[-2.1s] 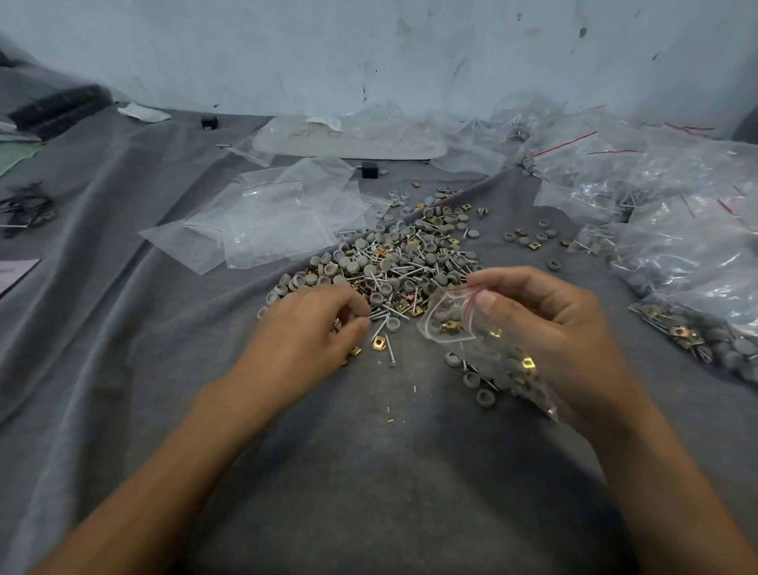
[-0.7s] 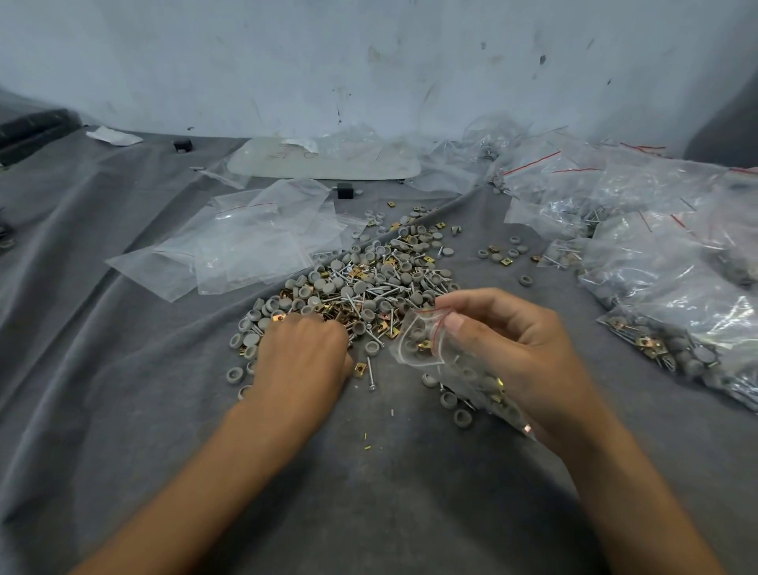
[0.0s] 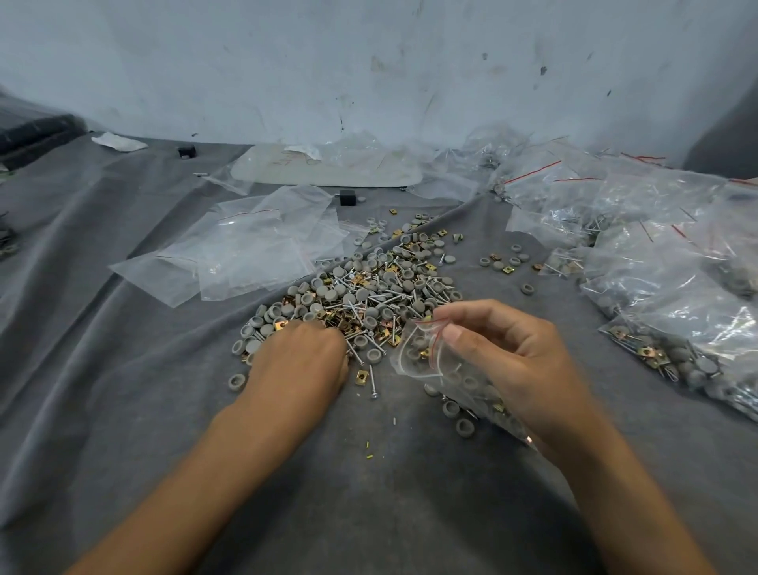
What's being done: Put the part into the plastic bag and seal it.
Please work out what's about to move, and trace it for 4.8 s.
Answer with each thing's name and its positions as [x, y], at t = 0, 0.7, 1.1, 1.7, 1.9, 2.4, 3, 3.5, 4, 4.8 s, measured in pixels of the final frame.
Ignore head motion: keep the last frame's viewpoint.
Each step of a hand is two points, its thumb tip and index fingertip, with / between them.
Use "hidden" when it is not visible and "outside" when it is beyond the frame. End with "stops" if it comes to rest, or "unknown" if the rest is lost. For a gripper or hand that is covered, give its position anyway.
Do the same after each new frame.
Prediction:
clear zip bag with red stripe: [464, 379] [464, 380] [467, 381] [469, 382] [469, 383] [465, 381] [465, 381] [464, 381] [466, 383] [482, 360]
silver screw: [373, 382] [373, 382] [373, 382] [373, 382] [373, 382] [373, 382] [381, 381] [394, 373] [410, 362] hidden
left hand: [343, 343]/[330, 355] [398, 325]/[385, 342] [403, 353]/[391, 363] [413, 346]/[400, 358] [418, 348]/[406, 354] [380, 312]/[383, 317] [389, 383]/[386, 361] [385, 351]/[374, 356] [405, 363]/[398, 368] [405, 328]/[403, 334]
right hand: [444, 331]/[434, 316] [443, 331]/[432, 318] [443, 334]/[433, 320] [440, 335]/[432, 321] [442, 335]/[433, 321] [445, 335]/[435, 320] [446, 334]/[436, 320] [447, 335]/[435, 322] [446, 335]/[433, 323] [487, 298]/[484, 282]

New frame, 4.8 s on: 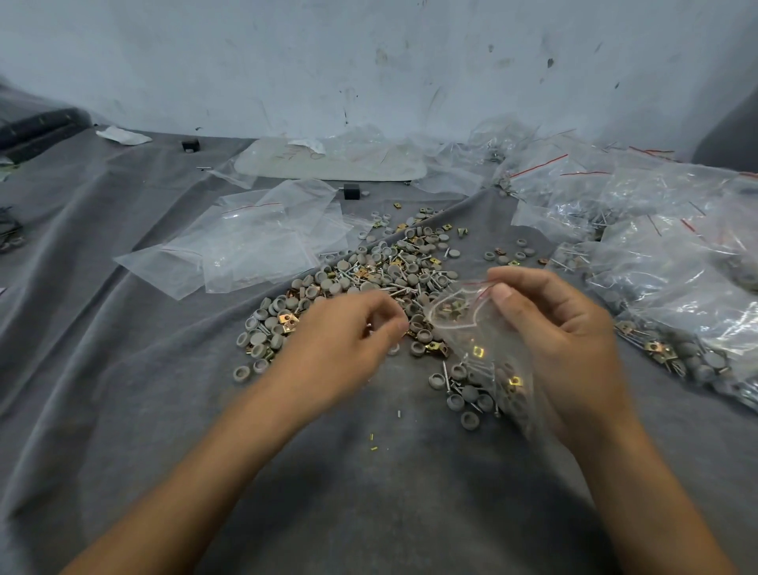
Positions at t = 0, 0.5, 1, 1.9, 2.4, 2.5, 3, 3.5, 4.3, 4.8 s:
clear zip bag with red stripe: [488, 352] [485, 359] [487, 365] [409, 342] [398, 328] [395, 326] [407, 314] [364, 273] [401, 296] [410, 318]
left hand: [410, 320]/[408, 326] [445, 366]/[438, 359] [444, 317]/[446, 305] [405, 270]/[415, 243] [406, 259]/[398, 232] [403, 259]/[396, 231] [386, 238]/[371, 217] [324, 205]/[304, 189] [354, 234]/[342, 213] [384, 249]/[381, 226]
right hand: [494, 290]/[490, 274] [485, 298]/[479, 283] [474, 306]/[462, 292] [469, 297]/[450, 250] [407, 272]/[410, 272] [405, 272]/[409, 277] [448, 262]/[455, 276] [540, 250]/[547, 254] [459, 261]/[447, 260] [467, 260]/[461, 266]

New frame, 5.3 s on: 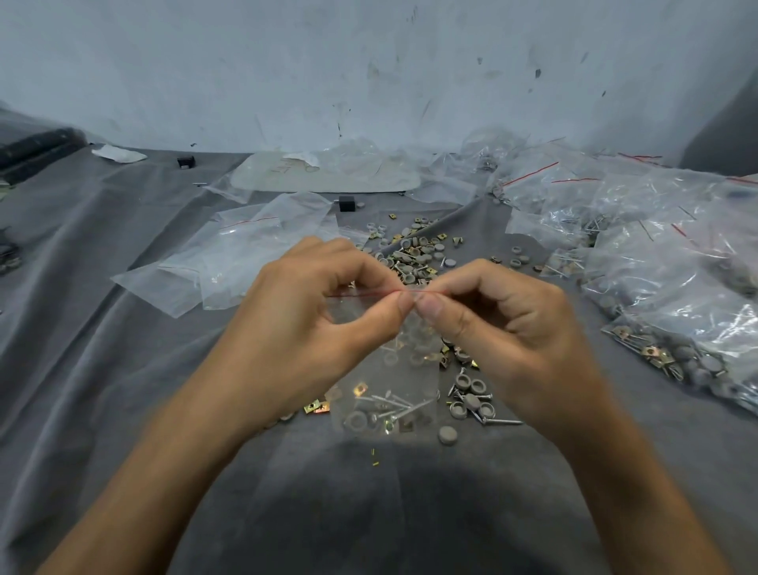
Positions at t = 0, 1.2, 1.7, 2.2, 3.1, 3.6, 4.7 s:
second clear zip bag with red stripe: hidden hidden hidden hidden [282, 209] [404, 324] [381, 343]

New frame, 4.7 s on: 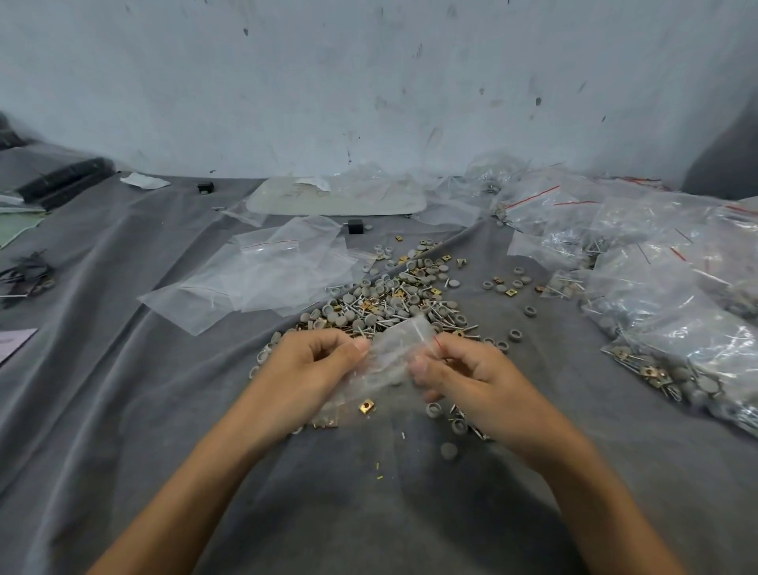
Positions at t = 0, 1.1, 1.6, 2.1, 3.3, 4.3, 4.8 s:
second clear zip bag with red stripe: [385, 362] [516, 336] [496, 345] [457, 358] [458, 358] [454, 365] [456, 365]
left hand: [366, 334]/[356, 375] [374, 314]/[381, 304] [393, 358]/[392, 344] [357, 354]/[362, 337] [357, 310]/[363, 290] [359, 379]/[367, 364] [363, 372]/[354, 352]
right hand: [409, 361]/[412, 374] [515, 310]/[501, 295] [499, 314]/[484, 297] [457, 336]/[440, 319] stops

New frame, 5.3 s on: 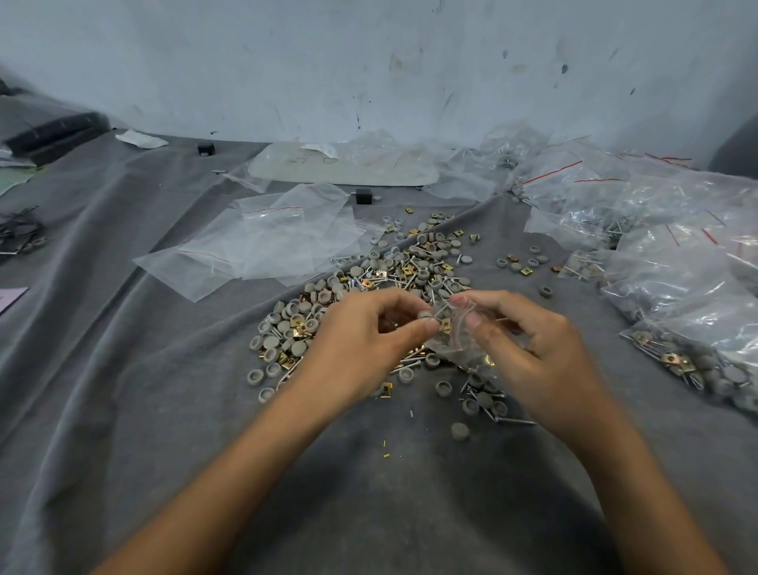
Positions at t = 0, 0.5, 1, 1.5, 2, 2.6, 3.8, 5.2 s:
second clear zip bag with red stripe: [471, 346] [472, 342] [470, 342] [471, 342] [471, 342] [468, 345] [513, 326] [570, 316]
grey plastic cap: hidden hidden hidden [337, 338] [330, 319] [343, 314] hidden hidden
left hand: [437, 325]/[432, 323] [355, 303]/[366, 304] [355, 361]/[348, 325] [337, 350]/[341, 341] [339, 331]/[331, 324] [358, 324]/[350, 320] [368, 299]/[379, 287] [388, 309]/[402, 321]
right hand: [471, 320]/[453, 299] [479, 313]/[462, 294] [476, 315]/[459, 296] [475, 315]/[459, 297] [476, 317]/[457, 298] [471, 319]/[454, 300] [528, 284]/[520, 288] [615, 256]/[604, 258]

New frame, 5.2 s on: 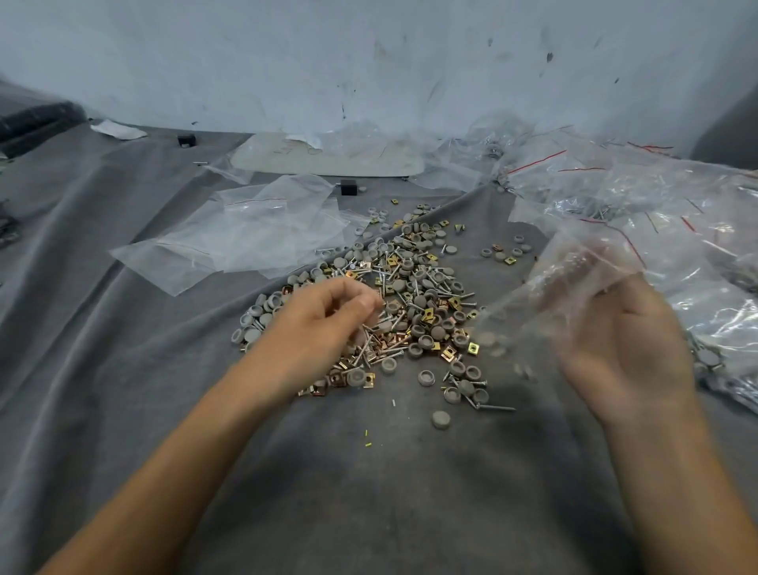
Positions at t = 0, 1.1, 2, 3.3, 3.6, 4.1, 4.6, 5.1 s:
second clear zip bag with red stripe: [547, 302] [500, 324] [479, 334] [476, 331] [478, 333] [475, 331] [486, 326] [486, 328]
left hand: [368, 299]/[382, 310] [397, 343]/[391, 305] [425, 291]/[430, 285] [417, 284]/[430, 285] [437, 304]/[460, 291] [446, 303]/[453, 271] [407, 340]/[405, 328] [367, 310]/[383, 313]
right hand: [590, 242]/[580, 244] [514, 272]/[499, 294] [484, 286]/[467, 295] [482, 289]/[466, 296] [479, 290]/[462, 292] [480, 287]/[462, 292] [495, 282]/[478, 292] [496, 282]/[479, 295]

